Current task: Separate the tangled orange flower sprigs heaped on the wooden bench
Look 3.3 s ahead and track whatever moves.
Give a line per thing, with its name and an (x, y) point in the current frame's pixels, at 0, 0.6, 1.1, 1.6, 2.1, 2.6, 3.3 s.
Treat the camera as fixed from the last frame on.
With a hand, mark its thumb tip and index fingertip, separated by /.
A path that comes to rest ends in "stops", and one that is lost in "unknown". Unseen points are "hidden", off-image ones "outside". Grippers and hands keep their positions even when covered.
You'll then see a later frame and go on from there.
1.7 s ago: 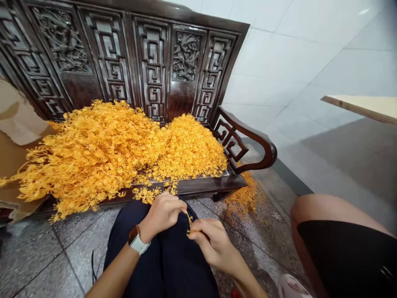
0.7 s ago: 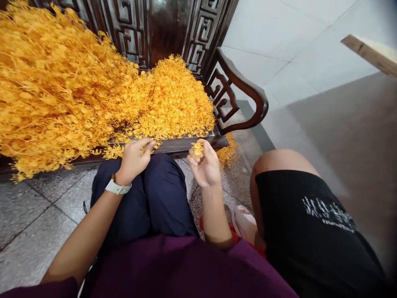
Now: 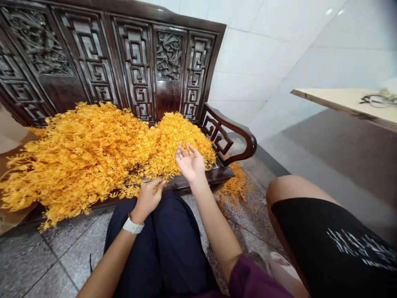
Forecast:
branched orange flower sprig: (132, 190) (155, 185) (160, 190) (148, 181) (154, 189) (158, 191) (159, 188)
left hand: (165, 184)/(165, 189) (145, 175)/(157, 171) (161, 182)/(162, 187) (147, 173)/(145, 179) (148, 175)/(151, 175) (157, 180)/(159, 177) (153, 179)/(149, 177)
right hand: (190, 148)/(188, 149) (164, 191)/(166, 184) (165, 195)/(163, 198) (162, 290)/outside (183, 161)/(178, 159) (151, 198)/(155, 191) (159, 198)/(156, 203)

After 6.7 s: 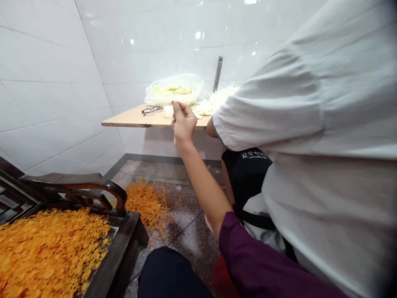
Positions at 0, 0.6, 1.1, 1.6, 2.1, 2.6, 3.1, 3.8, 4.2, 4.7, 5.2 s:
right hand: (173, 97)/(170, 99) (199, 32)/(201, 29) unknown

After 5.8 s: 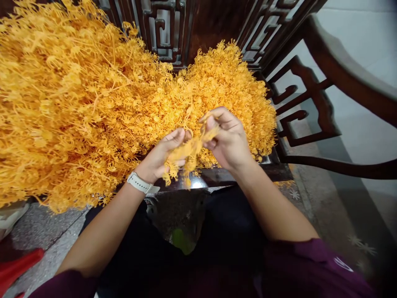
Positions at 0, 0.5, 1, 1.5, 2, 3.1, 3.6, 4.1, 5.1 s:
long branched orange flower sprig: (186, 153) (184, 146) (174, 136) (167, 147) (174, 176) hidden hidden (151, 211) (150, 198)
left hand: (190, 133)/(188, 140) (185, 130)/(179, 138) (169, 119)/(172, 129) (166, 122)/(168, 130) (163, 152)/(175, 147) unknown
right hand: (204, 117)/(207, 124) (250, 92)/(251, 105) (220, 123)/(222, 149) (180, 200)/(182, 200) (189, 228)/(193, 224) (164, 206)/(165, 203) (163, 201)/(161, 198) (156, 208)/(157, 207) (266, 104)/(271, 107)

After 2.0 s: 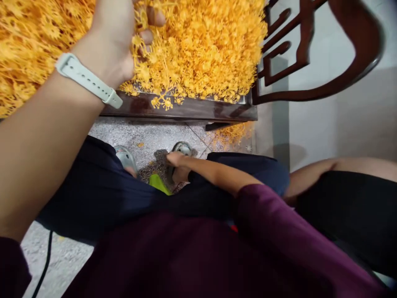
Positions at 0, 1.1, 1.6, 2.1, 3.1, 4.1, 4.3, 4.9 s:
long branched orange flower sprig: (155, 70) hidden hidden (125, 95) hidden hidden outside hidden
right hand: (166, 165)/(169, 163) (141, 150)/(141, 149) (139, 146)/(137, 145) (131, 150)/(132, 149) outside unknown

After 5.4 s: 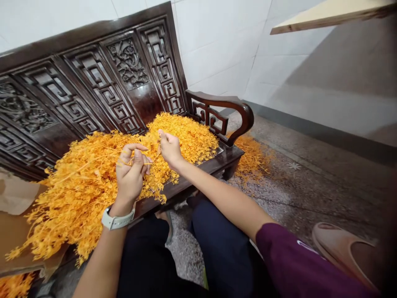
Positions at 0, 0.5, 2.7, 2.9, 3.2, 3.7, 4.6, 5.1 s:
long branched orange flower sprig: (154, 170) (157, 169) hidden (144, 175) (134, 176) (133, 180) (133, 169) (122, 168)
small orange flower sprig: hidden hidden (171, 131) (160, 155) (165, 109) hidden hidden hidden
small orange flower sprig: hidden hidden hidden hidden hidden hidden (146, 181) outside
left hand: (141, 151)/(145, 152) (150, 154)/(153, 152) unknown
right hand: (158, 129)/(160, 144) (158, 125)/(163, 139) (164, 129)/(170, 119) (171, 168)/(162, 149) (171, 115)/(173, 130) (161, 139)/(160, 141) (132, 196)/(133, 195) unknown

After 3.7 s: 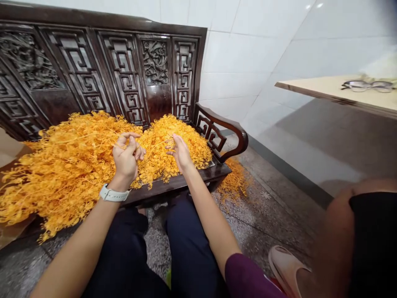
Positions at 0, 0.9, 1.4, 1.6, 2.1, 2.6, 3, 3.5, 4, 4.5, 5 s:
long branched orange flower sprig: (143, 161) (140, 152) (128, 149) (132, 154) (140, 163) (158, 161) (161, 164) (131, 180) (139, 177) (152, 177) (148, 162)
small orange flower sprig: hidden (169, 162) (258, 258) (198, 131) hidden hidden hidden hidden hidden hidden hidden
left hand: (137, 133)/(139, 137) (130, 135)/(126, 136) (104, 138)/(105, 139) (112, 137)/(112, 139) (128, 135)/(129, 138) (154, 141)/(156, 145) (160, 144)/(161, 150) (123, 146)/(125, 147) (132, 144)/(133, 144) (147, 144)/(147, 142) (132, 138)/(143, 136)
right hand: (174, 133)/(170, 135) (152, 171)/(153, 170) (281, 278)/(282, 288) (205, 129)/(187, 136) (178, 129)/(175, 131) (174, 126)/(176, 135) (182, 131)/(185, 139) (221, 187)/(213, 187) (176, 132)/(175, 134) (171, 132)/(167, 137) (182, 140)/(187, 136)

